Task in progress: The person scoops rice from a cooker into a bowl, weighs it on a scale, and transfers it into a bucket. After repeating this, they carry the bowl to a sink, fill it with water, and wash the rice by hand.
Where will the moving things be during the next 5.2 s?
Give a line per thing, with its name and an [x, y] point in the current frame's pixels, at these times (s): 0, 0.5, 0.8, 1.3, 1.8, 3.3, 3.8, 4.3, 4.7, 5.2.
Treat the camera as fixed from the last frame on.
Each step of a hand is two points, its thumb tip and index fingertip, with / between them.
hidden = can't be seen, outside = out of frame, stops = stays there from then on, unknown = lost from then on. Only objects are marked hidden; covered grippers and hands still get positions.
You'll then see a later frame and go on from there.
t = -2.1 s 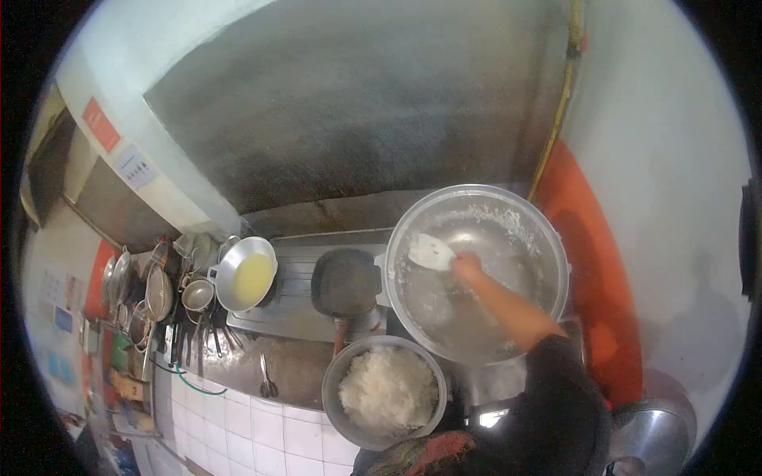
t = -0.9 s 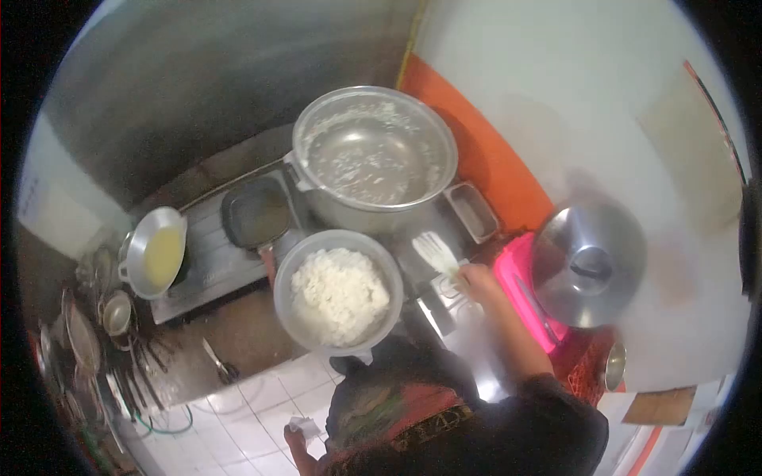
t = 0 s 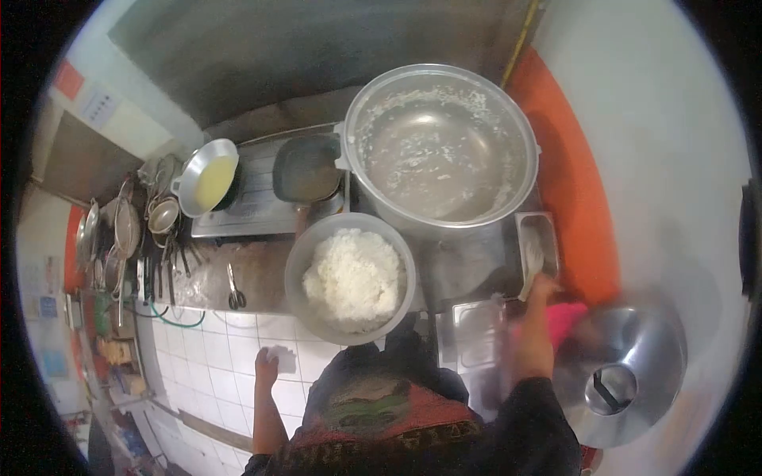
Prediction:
crumpled white tissue: [281, 358] [280, 366] [283, 401] [272, 427] [291, 372] [293, 328] stops
stainless steel mixing bowl: hidden hidden [439, 355] [439, 355] [439, 355] [439, 355] [439, 355] [432, 363] [382, 344] [375, 325]
digital kitchen scale: hidden hidden hidden hidden hidden [370, 331] [362, 359] stops
left hand: [274, 357]/[269, 349] [281, 358]/[282, 356] [291, 396]/[290, 395] [281, 430]/[282, 427] [294, 359]/[299, 361] [289, 315]/[294, 320] [290, 315]/[297, 315] [291, 315]/[297, 315] [291, 316]/[296, 317] [291, 316]/[296, 322]
right hand: [533, 279]/[536, 282] [471, 310]/[471, 307] [367, 402]/[369, 396] [342, 452]/[343, 450] [369, 362]/[366, 363] [369, 350]/[365, 348] [438, 378]/[439, 373] [429, 387]/[430, 384] [396, 372]/[401, 368] [381, 354]/[385, 351]

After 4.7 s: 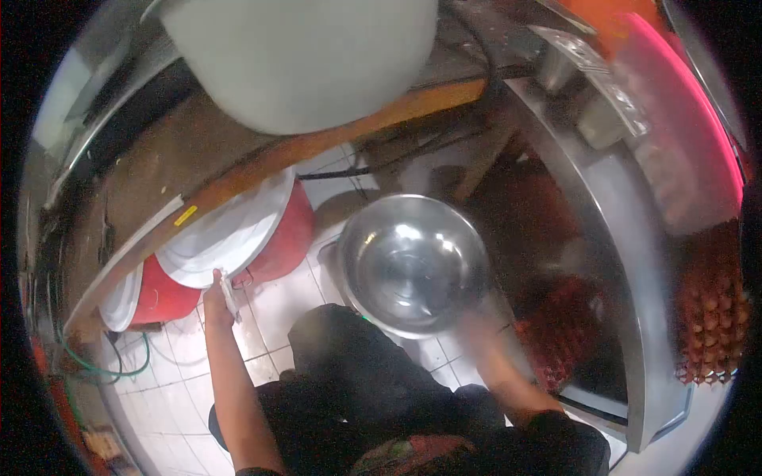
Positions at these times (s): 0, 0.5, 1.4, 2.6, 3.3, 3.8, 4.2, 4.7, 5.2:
crumpled white tissue: [230, 297] [229, 298] [228, 297] [179, 280] [139, 322] [168, 298] [170, 333] [171, 345] [185, 409]
stainless steel mixing bowl: [413, 265] [383, 247] stops
white bucket lid: [229, 234] [229, 234] [235, 230] [191, 239] [120, 305] stops
large red plastic bucket: [277, 238] [277, 238] [277, 238] [277, 238] [277, 238] [277, 238] [234, 240] [224, 258] [223, 336]
left hand: [216, 270]/[230, 275] [213, 266]/[228, 281] [216, 268]/[229, 281] [156, 262]/[158, 261] [122, 318]/[125, 314] [153, 281]/[165, 281] [158, 315]/[156, 313] [159, 325]/[159, 335] [181, 398]/[185, 402]
right hand: [461, 317]/[465, 309] [417, 297]/[421, 292] [441, 310]/[439, 288] [453, 301]/[455, 290] [469, 331]/[468, 318] [441, 299]/[439, 296] [287, 191]/[294, 182] [263, 259]/[281, 233] [269, 384]/[279, 358]

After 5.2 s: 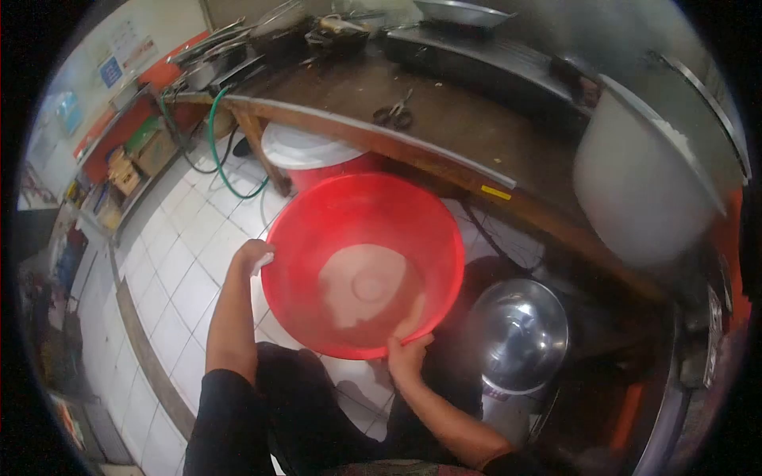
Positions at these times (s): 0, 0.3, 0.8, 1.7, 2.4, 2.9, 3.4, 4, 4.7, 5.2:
crumpled white tissue: [262, 261] [218, 275] [220, 292] [222, 277] [217, 273] [219, 270] [219, 269] [220, 272] [197, 281] [198, 282]
large red plastic bucket: [363, 265] [326, 284] [314, 298] [325, 302] [329, 298] [329, 300] [330, 297] [330, 292] [285, 288] [274, 281]
translucent plastic cup: [369, 286] [369, 286] [369, 286] [318, 312] [301, 295] [302, 277] [297, 321] [303, 306] [524, 304] [534, 334]
left hand: [271, 252]/[269, 257] [225, 258]/[225, 262] [225, 265]/[219, 259] [229, 250]/[223, 247] [219, 247]/[216, 245] [218, 246]/[215, 242] [217, 246]/[214, 242] [221, 247]/[215, 242] [206, 253]/[197, 243] [209, 256]/[203, 249]
right hand: [396, 337]/[421, 331] [361, 370]/[380, 363] [336, 372]/[333, 378] [335, 326]/[339, 327] [322, 317]/[310, 291] [311, 294]/[306, 268] [305, 309]/[299, 307] [322, 298]/[320, 300] [543, 316]/[535, 311] [532, 346]/[556, 335]

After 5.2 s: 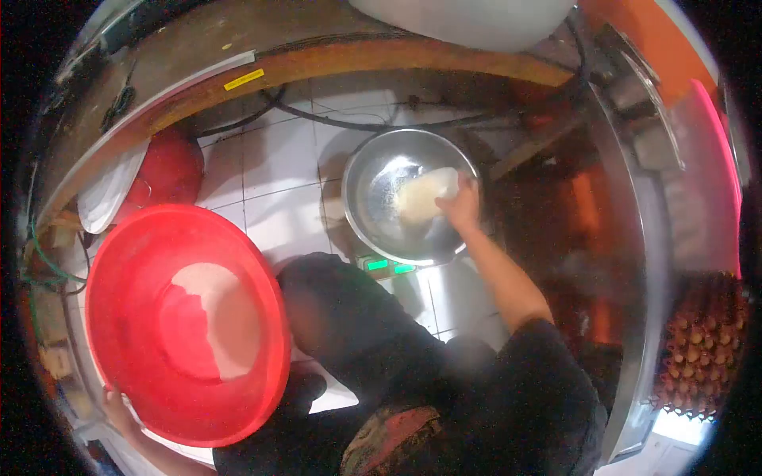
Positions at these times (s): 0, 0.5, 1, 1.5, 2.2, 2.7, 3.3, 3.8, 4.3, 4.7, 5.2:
crumpled white tissue: [131, 411] [125, 405] [123, 401] [118, 388] [137, 423] [136, 421] [138, 421] [126, 416] [140, 426] [134, 418] [130, 425]
large red plastic bucket: [187, 324] [178, 326] [143, 356] [147, 366] [159, 375] [178, 341] [190, 334] [172, 343] [140, 374] [128, 372] [136, 382]
translucent plastic cup: [432, 190] [401, 160] [180, 271] [215, 345] [209, 380] [225, 252] [431, 184] [293, 188] [159, 312] [186, 322] [219, 370]
left hand: [113, 385]/[109, 381] [107, 382]/[103, 376] [100, 378]/[101, 376] [98, 375]/[103, 377] [117, 408]/[122, 410] [117, 401]/[115, 396] [117, 398]/[117, 394] [108, 396]/[105, 392] [118, 402]/[116, 399] [115, 392]/[112, 387] [109, 399]/[109, 400]
right hand: [440, 202]/[461, 174] [395, 192]/[435, 155] [196, 277]/[172, 271] [225, 346]/[218, 345] [206, 369]/[197, 365] [254, 247]/[242, 235] [442, 206]/[452, 160] [302, 236]/[330, 159] [169, 321]/[149, 296] [196, 318]/[179, 310] [222, 378]/[212, 367]

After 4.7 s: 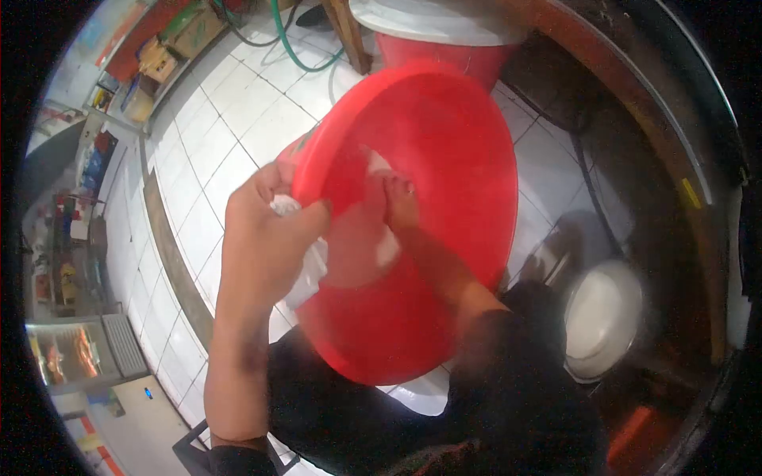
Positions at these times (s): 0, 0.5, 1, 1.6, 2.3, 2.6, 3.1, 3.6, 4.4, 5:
crumpled white tissue: [307, 267] [266, 253] [267, 260] [265, 258] [253, 242] [241, 247] [229, 224] [267, 247] [268, 299] [263, 266]
large red plastic bucket: [402, 224] [376, 235] [386, 246] [401, 254] [404, 248] [395, 245] [384, 232] [412, 246] [381, 233] [378, 233]
translucent plastic cup: [379, 193] [356, 258] [324, 275] [367, 240] [596, 268] [624, 326] [628, 337] [527, 227] [368, 226] [312, 288]
left hand: [321, 205]/[317, 189] [277, 190]/[269, 186] [277, 195]/[272, 190] [279, 201]/[273, 192] [269, 197]/[255, 171] [257, 200]/[251, 187] [248, 179]/[232, 157] [289, 197]/[268, 184] [297, 232]/[292, 221] [284, 206]/[276, 206]
right hand: [390, 201]/[388, 179] [352, 268]/[350, 248] [339, 273]/[336, 264] [388, 237]/[384, 239] [623, 299]/[610, 280] [635, 345]/[633, 334] [613, 354]/[638, 340] [521, 269]/[563, 235] [368, 229]/[367, 211] [320, 282]/[310, 267]

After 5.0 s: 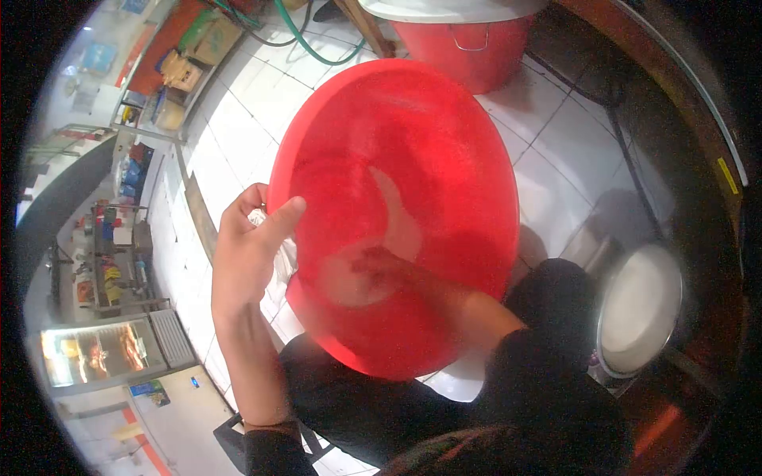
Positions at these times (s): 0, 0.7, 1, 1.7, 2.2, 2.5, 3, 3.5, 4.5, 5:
crumpled white tissue: [283, 257] [295, 262] [299, 265] [280, 234] [283, 241] [284, 240] [285, 242] [290, 231] [290, 225] [258, 223]
large red plastic bucket: [393, 219] [419, 234] [434, 246] [444, 226] [448, 231] [447, 230] [455, 235] [451, 229] [436, 214] [417, 207]
translucent plastic cup: [350, 275] [386, 245] [441, 218] [666, 306] [649, 316] [661, 328] [661, 328] [658, 325] [678, 336] [693, 344]
left hand: [299, 200]/[293, 200] [311, 198]/[303, 196] [314, 203]/[307, 204] [297, 181]/[271, 163] [309, 192]/[284, 170] [308, 191]/[284, 166] [307, 193]/[300, 186] [312, 182]/[302, 168] [304, 176]/[299, 168] [280, 177]/[277, 160]
right hand: [358, 269]/[347, 254] [405, 240]/[392, 212] [475, 224]/[463, 208] [674, 329]/[673, 318] [653, 334]/[652, 329] [653, 344]/[664, 337] [683, 363]/[686, 358] [650, 330]/[646, 328] [653, 345]/[678, 338] [666, 343]/[684, 354]

